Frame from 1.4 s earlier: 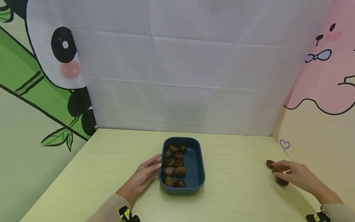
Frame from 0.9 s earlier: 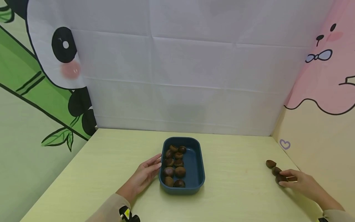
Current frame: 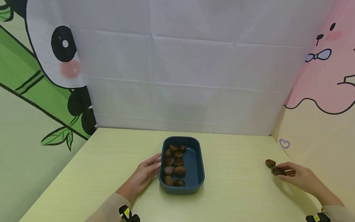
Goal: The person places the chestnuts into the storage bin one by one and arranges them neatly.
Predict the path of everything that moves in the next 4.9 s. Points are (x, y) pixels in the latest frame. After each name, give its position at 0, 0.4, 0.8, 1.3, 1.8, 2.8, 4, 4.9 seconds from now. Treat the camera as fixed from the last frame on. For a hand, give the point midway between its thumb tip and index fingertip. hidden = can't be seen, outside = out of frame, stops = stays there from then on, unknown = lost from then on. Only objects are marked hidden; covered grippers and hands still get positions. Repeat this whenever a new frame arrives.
brown chestnut: (281, 172) (262, 162) (234, 151) (207, 148) (190, 150) (187, 154) (187, 157) (187, 157)
right hand: (270, 171) (253, 161) (227, 152) (200, 149) (182, 151) (179, 154) (199, 149) (255, 156)

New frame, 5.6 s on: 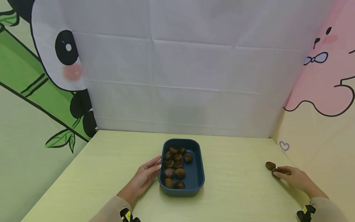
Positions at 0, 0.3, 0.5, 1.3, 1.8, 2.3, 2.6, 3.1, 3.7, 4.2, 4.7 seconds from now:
brown chestnut: (277, 173) (277, 174) (278, 172) (253, 158) (219, 153) (197, 156) (190, 160) (188, 166) stops
right hand: (270, 169) (271, 169) (272, 168) (246, 156) (213, 152) (190, 156) (183, 160) (181, 166) (181, 164) (187, 158) (221, 152)

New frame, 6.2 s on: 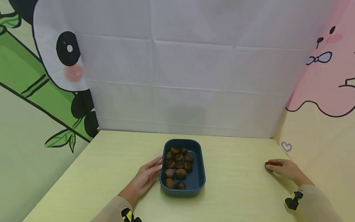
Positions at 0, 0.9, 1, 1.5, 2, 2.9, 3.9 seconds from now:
brown chestnut: (270, 166) (224, 157) (218, 157) (193, 170) (191, 176) stops
right hand: (262, 162) (217, 156) (211, 157) (187, 170) (185, 177) (184, 174) (201, 164)

